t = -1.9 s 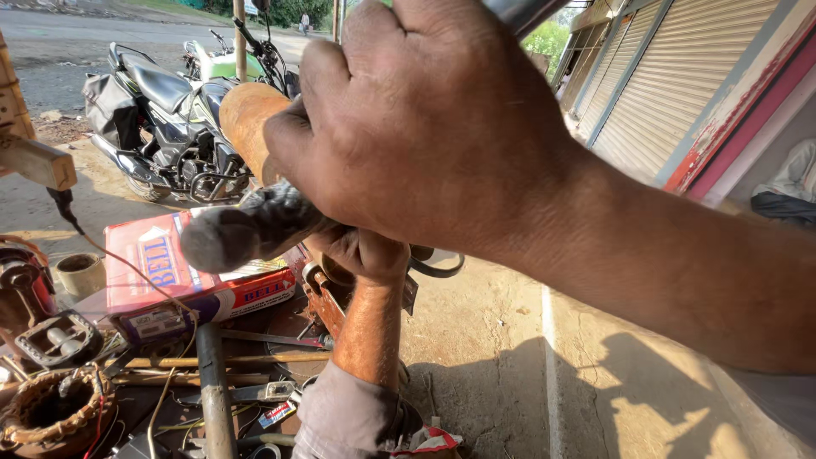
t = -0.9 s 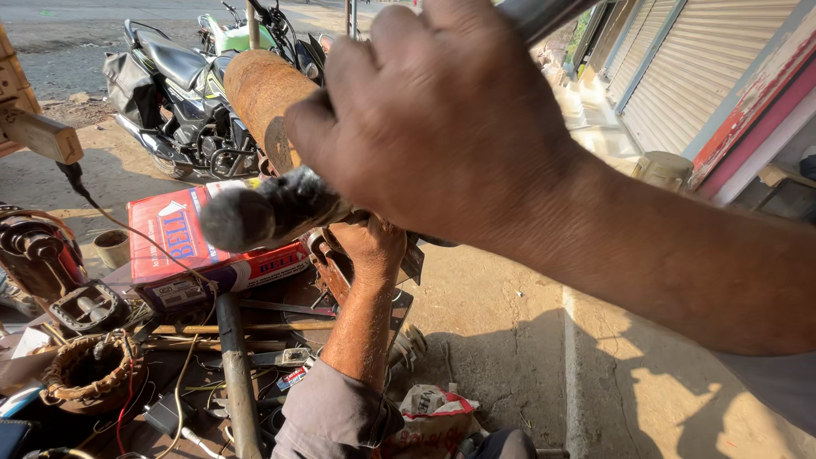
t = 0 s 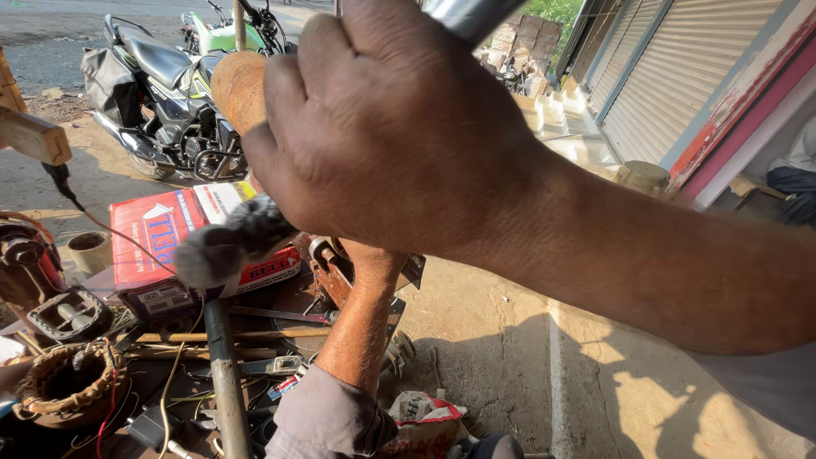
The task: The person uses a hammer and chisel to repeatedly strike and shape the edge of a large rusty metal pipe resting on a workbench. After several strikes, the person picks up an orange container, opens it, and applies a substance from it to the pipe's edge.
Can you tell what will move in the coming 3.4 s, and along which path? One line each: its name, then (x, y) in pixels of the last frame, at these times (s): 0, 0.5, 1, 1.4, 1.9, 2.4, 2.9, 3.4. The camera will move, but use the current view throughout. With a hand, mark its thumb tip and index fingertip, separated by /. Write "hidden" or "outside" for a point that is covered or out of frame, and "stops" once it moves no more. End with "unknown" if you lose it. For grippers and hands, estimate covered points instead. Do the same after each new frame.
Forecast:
ball-peen hammer: (274, 217) (324, 165) (315, 138) (381, 95) (375, 153) (311, 201) (447, 173) (597, 313)
flat steel chisel: hidden (360, 218) (367, 210) (368, 203) (365, 205) (336, 206) (301, 209) (256, 212)
left hand: (423, 159)/(395, 138) (402, 158)/(413, 160) (418, 160)/(412, 137) (418, 155)/(418, 153) (417, 156)/(420, 156) (429, 154)/(420, 138) (411, 176)/(410, 161) (334, 180)/(302, 168)
right hand: (328, 110)/(361, 119) (408, 109)/(440, 116) (384, 105)/(414, 121) (414, 91)/(439, 99) (390, 63)/(423, 87) (376, 104)/(424, 131) (497, 98)/(524, 137) (563, 321)/(565, 312)

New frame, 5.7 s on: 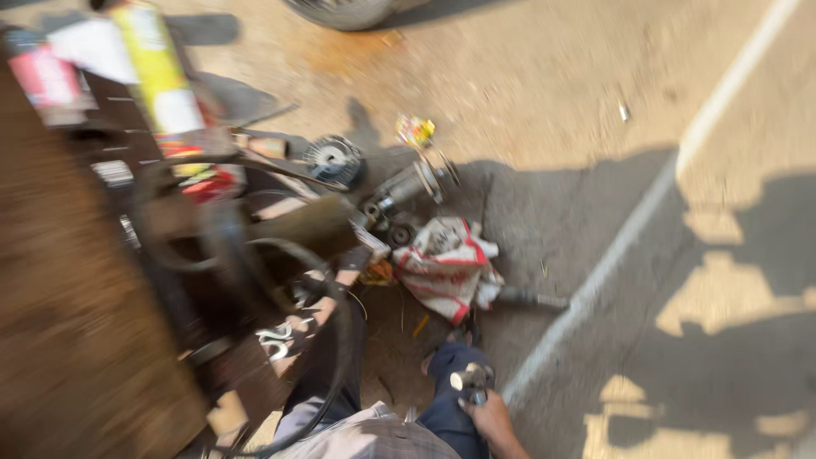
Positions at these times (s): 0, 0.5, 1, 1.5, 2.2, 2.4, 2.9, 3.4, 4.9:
ball-peen hammer: (473, 385) (530, 383) (503, 361) (515, 248) (358, 160) (336, 129) (314, 125) (392, 136) (536, 40)
flat steel chisel: hidden (51, 282) (125, 228) (125, 258) outside outside hidden hidden outside
large rusty metal pipe: (77, 306) (101, 123) (65, 203) (41, 227) (31, 244) (23, 242) outside (75, 260) (68, 327)
right hand: (454, 396)/(467, 384) (482, 379)/(494, 363) (467, 354)/(483, 346) (470, 247)/(484, 248) (334, 181)/(330, 136) (322, 170)/(315, 129) (311, 171)/(304, 130) (365, 138)/(381, 139) (494, 61)/(507, 57)

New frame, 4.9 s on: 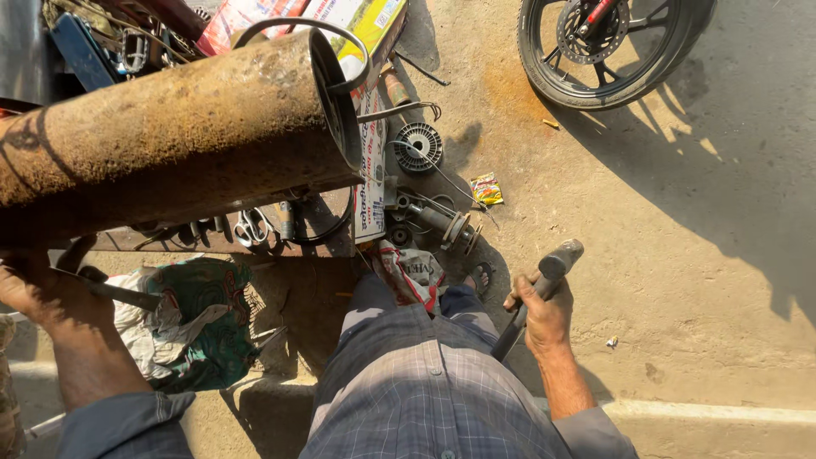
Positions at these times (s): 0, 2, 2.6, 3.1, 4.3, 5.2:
ball-peen hammer: (543, 283) (503, 141) (638, 104) (544, 118) (546, 135) (639, 89)
flat steel chisel: (102, 289) (204, 104) (439, 124) (423, 131) (420, 138) (421, 138)
large rusty metal pipe: (159, 147) (242, 126) stops
left hand: outside/(1, 195) (278, 83)/(245, 62) (493, 98)/(502, 57) (467, 117)/(445, 48) (472, 120)/(455, 65) (463, 115)/(456, 64)
right hand: (512, 264)/(524, 268) (496, 179)/(524, 178) (579, 131)/(578, 109) (521, 148)/(525, 135) (524, 159)/(519, 151) (562, 112)/(563, 105)

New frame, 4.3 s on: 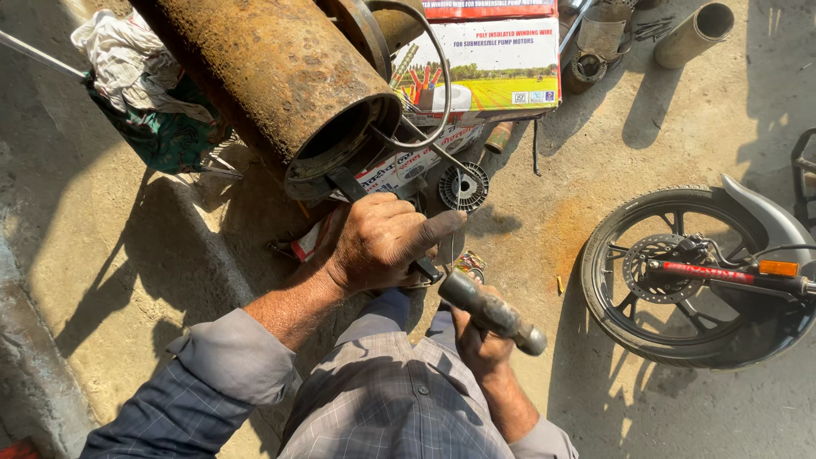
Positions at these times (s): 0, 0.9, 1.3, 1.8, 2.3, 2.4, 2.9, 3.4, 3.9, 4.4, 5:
ball-peen hammer: (491, 315) (546, 386) (530, 381) (536, 405) (494, 325) (511, 369) (481, 298) (492, 322) (524, 371) (507, 349) (509, 317)
flat steel chisel: (386, 226) (388, 225) (385, 225) (378, 228) (375, 230) (377, 231) (380, 221) (386, 225) (392, 222) (294, 287) (236, 138)
left hand: (438, 256)/(461, 217) (438, 245)/(464, 217) (437, 245)/(462, 217) (426, 252)/(456, 220) (427, 254)/(452, 215) (422, 258)/(449, 218) (431, 247)/(450, 213) (437, 247)/(456, 223) (439, 246)/(460, 222) (373, 273)/(364, 253) (334, 142)/(305, 121)
right hand: (459, 310)/(465, 300) (494, 329)/(503, 324) (479, 320)/(487, 318) (485, 339)/(499, 332) (463, 313)/(471, 309) (472, 335)/(472, 316) (463, 308)/(463, 299) (475, 312)/(480, 307) (478, 312)/(481, 304) (474, 325)/(483, 318) (477, 320)/(474, 325)

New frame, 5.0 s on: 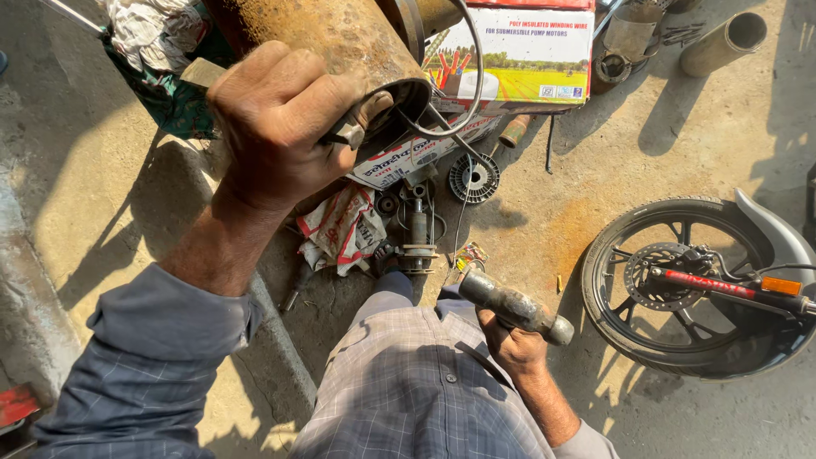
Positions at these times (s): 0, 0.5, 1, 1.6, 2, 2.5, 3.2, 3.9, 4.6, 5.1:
ball-peen hammer: (514, 309) (512, 313) (536, 296) (500, 355) (472, 302) (473, 319) (460, 292) (487, 342) (489, 407) (461, 361)
flat steel chisel: (274, 105) (278, 179) (394, 241) (388, 210) (382, 210) (385, 211) (384, 210) (383, 212) (369, 211) (356, 247)
left hand: (369, 117)/(344, 94) (323, 149)/(284, 153) (448, 274)/(454, 269) (434, 235)/(443, 216) (427, 230)/(435, 213) (432, 243)/(440, 218) (434, 242)/(436, 225) (430, 240)/(440, 226) (412, 240)/(432, 230) (396, 277)/(407, 269)
right hand: (482, 308)/(479, 314) (488, 308)/(491, 302) (493, 308)/(491, 306) (465, 302)/(471, 287) (463, 294)/(466, 287) (462, 308)/(475, 290) (447, 317)/(458, 287) (456, 308)/(469, 290) (467, 352)/(474, 338) (436, 315)/(445, 303)

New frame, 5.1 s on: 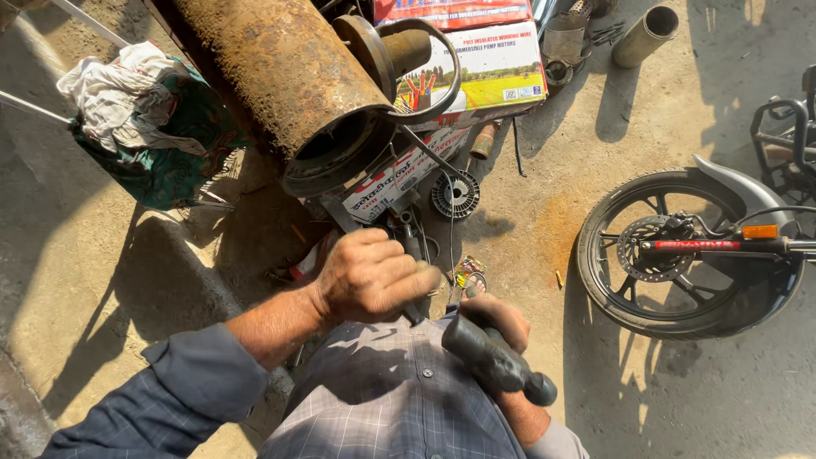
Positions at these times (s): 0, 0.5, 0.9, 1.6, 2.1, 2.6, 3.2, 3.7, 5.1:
ball-peen hammer: (495, 357) (476, 315) (510, 318) (549, 385) (531, 343) (513, 341) (482, 282) (501, 334) (517, 349)
flat steel chisel: (372, 261) (255, 141) (278, 186) (404, 239) (393, 217) (390, 218) (380, 222) (378, 221) (372, 231)
large rusty metal pipe: (281, 70) (273, 54) (286, 78) stops
left hand: (416, 283)/(426, 271) (337, 124)/(318, 98) (316, 138)/(286, 140) (463, 261)/(482, 248) (440, 244)/(455, 222) (431, 250)/(456, 212) (417, 247)/(442, 216) (419, 249)/(445, 214) (415, 258)/(440, 224)
right hand: (459, 317)/(465, 304) (441, 306)/(443, 294) (475, 308)/(476, 294) (502, 326)/(507, 316) (485, 310)/(493, 292) (473, 299)/(480, 280) (465, 281)/(469, 268) (462, 297)/(466, 286) (476, 299)/(485, 284)

